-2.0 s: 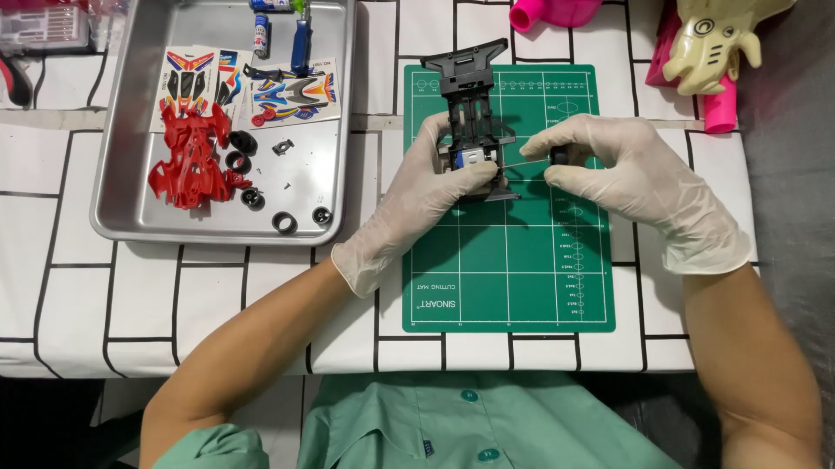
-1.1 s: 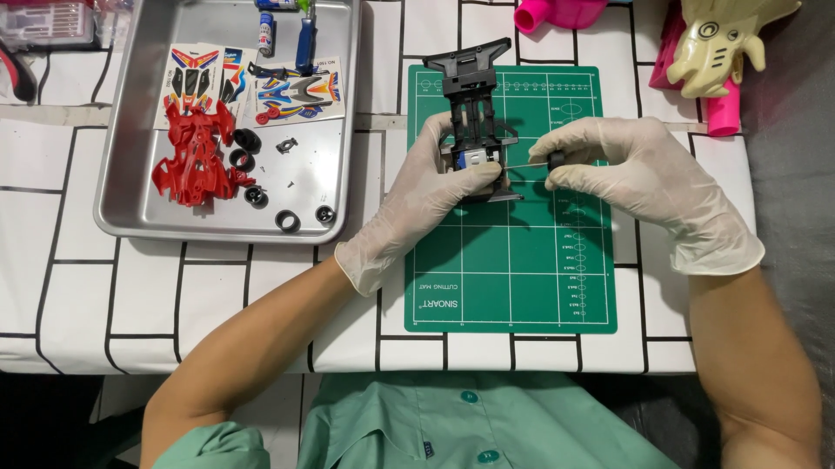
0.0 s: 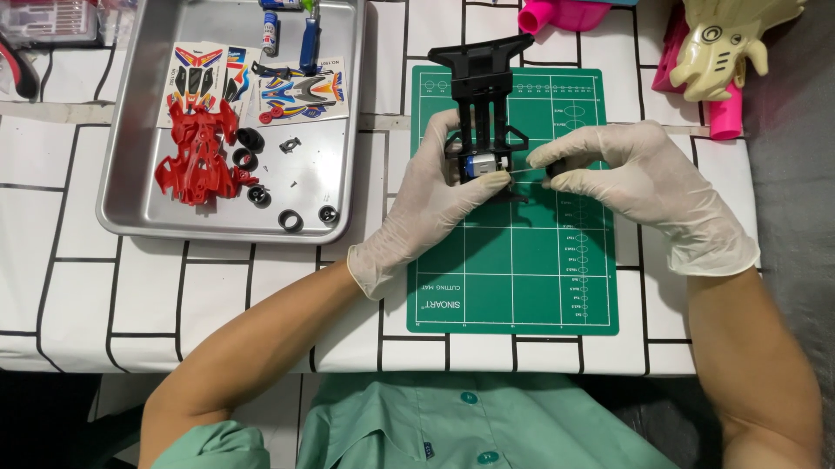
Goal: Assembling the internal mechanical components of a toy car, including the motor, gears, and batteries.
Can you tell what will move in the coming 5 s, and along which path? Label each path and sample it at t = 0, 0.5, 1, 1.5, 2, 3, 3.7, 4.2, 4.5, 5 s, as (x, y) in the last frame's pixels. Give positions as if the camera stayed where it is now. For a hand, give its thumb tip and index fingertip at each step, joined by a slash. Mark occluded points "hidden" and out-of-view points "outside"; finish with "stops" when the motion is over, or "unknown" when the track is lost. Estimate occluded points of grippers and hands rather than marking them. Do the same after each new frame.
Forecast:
black wheel with metal axle: (556, 168) (554, 170) (545, 173) (543, 171) (540, 172) (537, 175) (537, 177) (533, 179) (529, 179) (522, 179)
right hand: (552, 187)/(533, 161) (550, 191)/(536, 160) (541, 191)/(529, 162) (536, 194)/(529, 158) (537, 194)/(536, 160) (529, 196)/(534, 162) (529, 199)/(537, 162) (525, 197)/(530, 165) (520, 197)/(526, 167) (514, 192)/(518, 166)

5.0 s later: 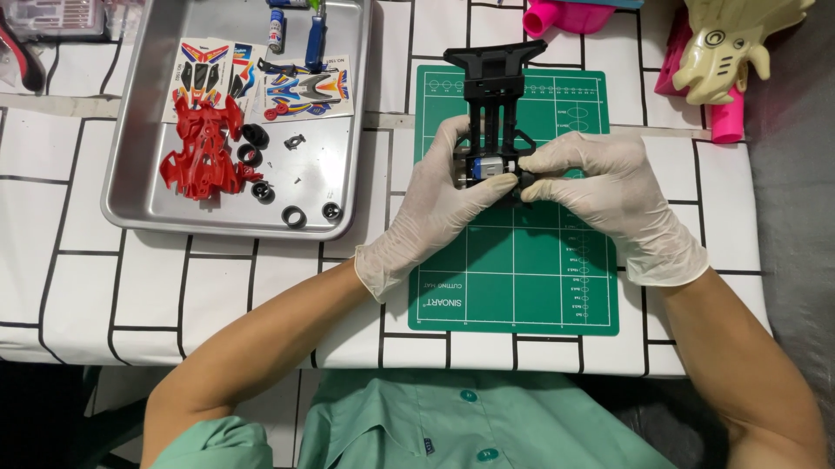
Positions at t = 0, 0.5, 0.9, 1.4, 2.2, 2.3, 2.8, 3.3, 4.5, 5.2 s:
black toy car chassis with motor: (493, 122) (495, 116) (492, 114) (505, 123) (517, 127) (516, 125) (527, 122) (529, 118) (535, 114) (552, 101)
black wheel with metal axle: (527, 179) (532, 166) (532, 160) (542, 161) hidden hidden hidden hidden hidden (578, 149)
black wheel hub: (331, 211) (331, 211) (331, 211) (331, 211) (331, 211) (331, 211) (331, 211) (331, 211) (339, 145) (495, 150)
left hand: (513, 178)/(488, 125) (501, 162)/(495, 114) (497, 154)/(490, 104) (512, 169)/(501, 112) (520, 182)/(505, 136) (519, 180)/(505, 133) (491, 175)/(475, 120) (312, 195)/(336, 189) (331, 140)/(340, 144) (501, 167)/(496, 131)
right hand: (518, 192)/(523, 165) (516, 187)/(523, 151) (523, 180)/(539, 145) (501, 175)/(506, 114) (510, 166)/(511, 130) (509, 165)/(510, 127) (521, 161)/(519, 113) (525, 183)/(524, 113) (536, 164)/(530, 110) (534, 161)/(544, 93)

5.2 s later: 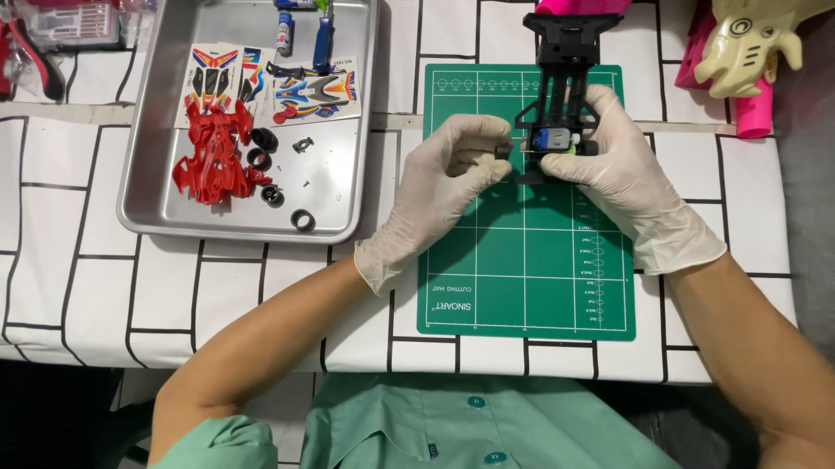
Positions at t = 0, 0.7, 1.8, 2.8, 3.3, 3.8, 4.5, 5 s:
black toy car chassis with motor: (562, 99) (557, 102) (556, 104) (549, 109) (548, 109) (547, 111) (574, 99) (578, 94)
black wheel with metal axle: (590, 149) (583, 152) (581, 155) (576, 158) (575, 159) (574, 160) (596, 150) (601, 145)
black wheel hub: (502, 151) (505, 154) (506, 156) (505, 163) (505, 164) (505, 165) (529, 152) (535, 144)
black rubber tire: (258, 159) (258, 159) (258, 159) (258, 159) (258, 159) (258, 159) (258, 159) (261, 142)
left hand: (509, 169)/(503, 131) (506, 168)/(512, 141) (504, 168)/(507, 144) (508, 177)/(506, 149) (509, 178)/(504, 150) (509, 180)/(503, 150) (489, 151)/(458, 161) (262, 182)/(253, 143)
right hand: (544, 162)/(555, 91) (536, 159)/(550, 94) (532, 161)/(551, 94) (527, 166)/(547, 103) (523, 166)/(546, 103) (523, 168)/(544, 103) (539, 152)/(565, 98) (543, 144)/(570, 91)

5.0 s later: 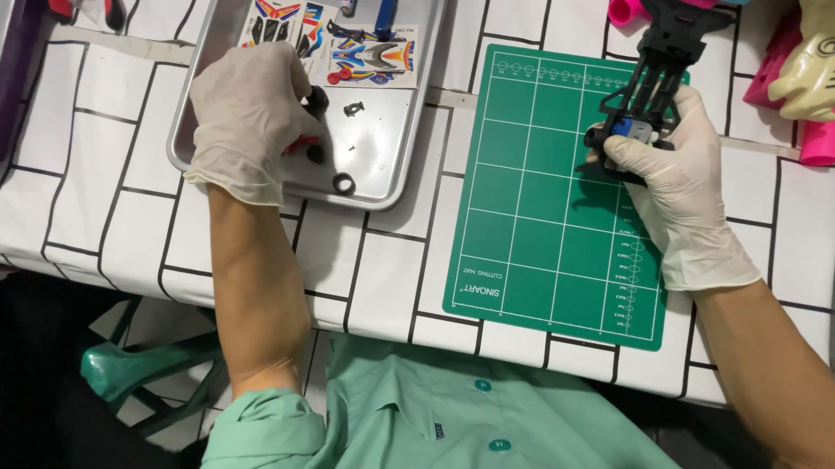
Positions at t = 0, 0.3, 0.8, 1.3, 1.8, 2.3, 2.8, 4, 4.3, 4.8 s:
black toy car chassis with motor: (651, 90) (653, 91) (649, 94) (639, 97) (632, 101) stops
black wheel with metal axle: (665, 146) (666, 146) (667, 149) (656, 152) (650, 155) stops
black wheel hub: (594, 137) (594, 137) (592, 143) (580, 150) hidden hidden hidden hidden hidden hidden
black rubber tire: (314, 98) (316, 89) (561, 131) (570, 146) (572, 150) stops
left hand: (307, 140)/(304, 99) (304, 111)/(304, 83) (562, 149)/(576, 106) (567, 165)/(573, 130) (566, 169)/(572, 138) (567, 172)/(569, 138) (568, 170)/(572, 140) (573, 168)/(580, 133) (568, 175)/(574, 137) (570, 174)/(573, 136)
right hand: (604, 137)/(641, 87) (607, 137)/(644, 85) (597, 149)/(642, 91) (585, 153)/(631, 87) (582, 157)/(623, 93) (580, 159)/(623, 97) (580, 162)/(621, 98) (577, 161)/(637, 92) (576, 162)/(630, 95) (578, 161)/(624, 99)

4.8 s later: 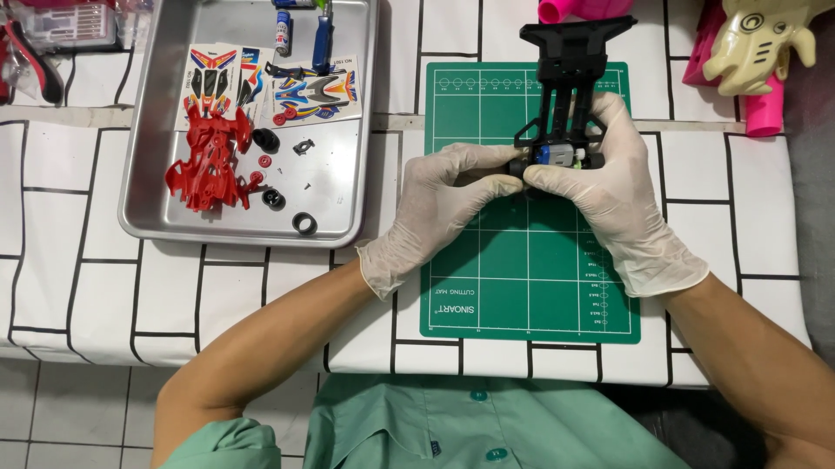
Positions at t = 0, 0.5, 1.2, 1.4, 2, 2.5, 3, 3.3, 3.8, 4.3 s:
left hand: (519, 187)/(515, 149) (517, 180)/(519, 150) (514, 174)/(521, 153) (513, 170)/(517, 148) (514, 175)/(516, 148) (512, 184)/(509, 156) (514, 188)/(511, 159) (515, 191)/(512, 164) (516, 196)/(514, 170) (520, 184)/(522, 148)
right hand: (525, 172)/(560, 105) (524, 171)/(573, 94) (522, 169)/(571, 96) (523, 169)/(568, 92) (530, 169)/(566, 98) (523, 174)/(561, 100) (523, 177)/(560, 100) (524, 180)/(558, 102) (525, 184)/(553, 111) (530, 175)/(558, 97)

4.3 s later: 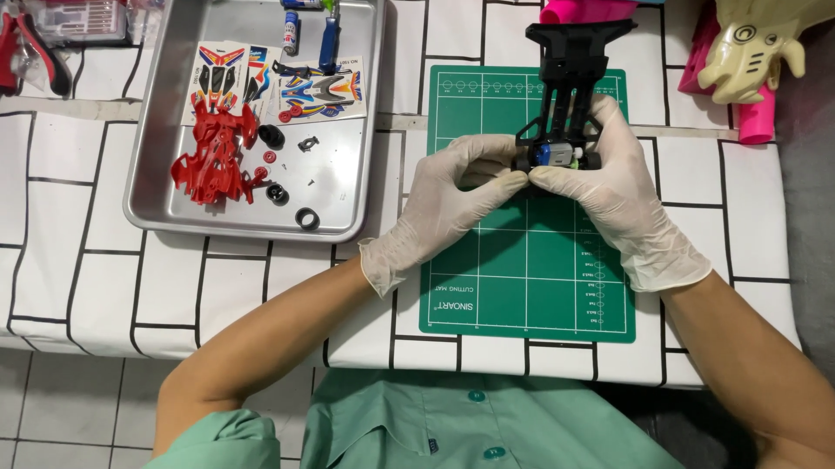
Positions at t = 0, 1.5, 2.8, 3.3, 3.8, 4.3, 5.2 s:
black toy car chassis with motor: (566, 111) (531, 139) (527, 150) stops
black wheel with metal axle: (591, 160) (561, 183) (553, 195) stops
black rubber tire: (522, 160) (498, 177) (493, 189) stops
red toy car body shell: (215, 154) (215, 154) (225, 157) (200, 108) (213, 94) (220, 91) (123, 116)
left hand: (520, 182)/(522, 148) (505, 185)/(506, 135) (240, 109)/(211, 80) (196, 97)/(205, 72) (253, 135)/(232, 119) (258, 127)/(192, 81) (547, 174)/(535, 146)
right hand: (530, 174)/(557, 100) (564, 164)/(549, 133) (588, 118)/(574, 110) (603, 111)/(588, 103) (604, 108)/(590, 103) (605, 107)/(593, 104) (557, 159)/(552, 148)

